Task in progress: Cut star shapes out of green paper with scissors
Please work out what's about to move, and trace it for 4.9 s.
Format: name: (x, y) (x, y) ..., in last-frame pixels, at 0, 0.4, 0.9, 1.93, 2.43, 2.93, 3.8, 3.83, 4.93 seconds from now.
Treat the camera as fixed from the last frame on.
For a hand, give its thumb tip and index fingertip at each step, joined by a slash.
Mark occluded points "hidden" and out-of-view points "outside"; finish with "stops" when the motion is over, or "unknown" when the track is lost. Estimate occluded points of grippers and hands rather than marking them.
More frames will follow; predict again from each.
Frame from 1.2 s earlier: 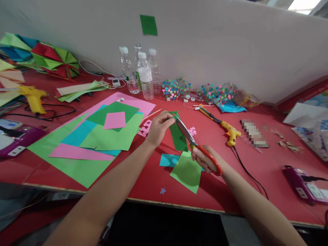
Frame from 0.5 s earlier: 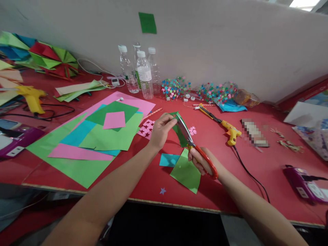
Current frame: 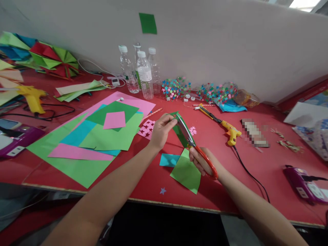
red-handled scissors: (192, 143) (191, 143) (207, 135) (208, 132) (227, 126) (224, 127) (218, 128) (218, 128) (213, 134)
dark green paper strip: (180, 133) (179, 132) (187, 132) (195, 139) (209, 130) (203, 134) (191, 141) (191, 141) (178, 133)
left hand: (176, 120)/(174, 127) (176, 120)/(174, 126) (178, 122)/(176, 124) (190, 127)/(187, 131) (193, 131)/(188, 132) (195, 132)/(197, 128) (194, 140)/(195, 137) (193, 138)/(195, 136) (192, 133)/(190, 143)
right hand: (188, 146)/(192, 161) (186, 147)/(192, 160) (196, 139)/(200, 142) (204, 136)/(205, 138) (217, 129)/(219, 130) unknown

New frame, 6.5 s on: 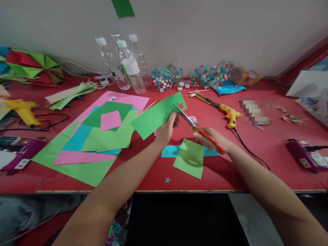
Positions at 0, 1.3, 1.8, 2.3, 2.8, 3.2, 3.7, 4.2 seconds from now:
red-handled scissors: (197, 129) (195, 128) (196, 129) (195, 129) (195, 129) (193, 129) (190, 131) (190, 131)
dark green paper strip: (158, 115) (156, 109) (156, 109) (156, 111) (156, 111) (157, 116) (159, 118) (162, 120)
right hand: (190, 134)/(200, 142) (190, 132)/(200, 142) (189, 133)/(200, 141) (188, 134)/(198, 142) (189, 133)/(199, 142) (189, 132)/(194, 143) (186, 134)/(189, 147) (184, 134)/(190, 147)

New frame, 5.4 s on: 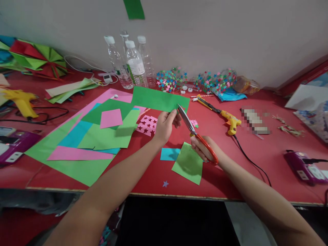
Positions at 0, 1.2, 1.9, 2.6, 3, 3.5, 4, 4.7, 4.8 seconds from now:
dark green paper strip: (160, 100) (168, 91) (171, 91) (171, 92) (170, 92) (162, 98) (163, 100) (163, 106) (162, 106)
left hand: (177, 108)/(178, 119) (175, 110)/(173, 116) (176, 110)/(174, 116) (174, 110)/(173, 117) (174, 111)/(173, 117) (176, 112)/(176, 122) (178, 114)/(178, 126) (181, 114)/(180, 127) (181, 114)/(180, 127)

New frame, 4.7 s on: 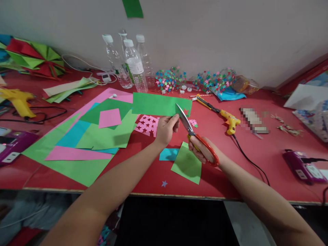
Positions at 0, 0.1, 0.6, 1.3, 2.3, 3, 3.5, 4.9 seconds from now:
dark green paper strip: (161, 105) (161, 105) (161, 105) (167, 89) (160, 91) (167, 91) (167, 96) (163, 99)
left hand: (180, 113)/(179, 127) (180, 113)/(179, 127) (179, 113)/(178, 128) (170, 109)/(166, 118) (169, 108)/(165, 115) (172, 111)/(168, 117) (177, 111)/(173, 121) (178, 110)/(176, 121)

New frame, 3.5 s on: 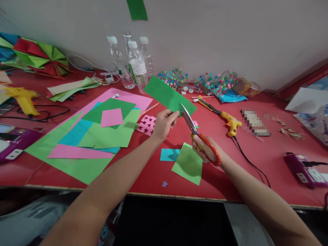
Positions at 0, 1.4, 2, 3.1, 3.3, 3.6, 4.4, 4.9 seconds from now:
dark green paper strip: (169, 96) (165, 100) (167, 97) (195, 96) (195, 96) (195, 97) (196, 99) (196, 100)
right hand: (192, 135)/(194, 149) (186, 139)/(191, 151) stops

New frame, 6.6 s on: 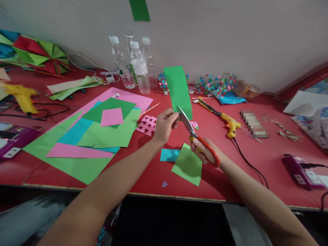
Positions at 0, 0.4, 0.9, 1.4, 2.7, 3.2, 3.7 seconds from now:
dark green paper strip: (178, 92) (179, 92) (181, 91) (198, 102) (196, 121) (194, 123) (193, 123)

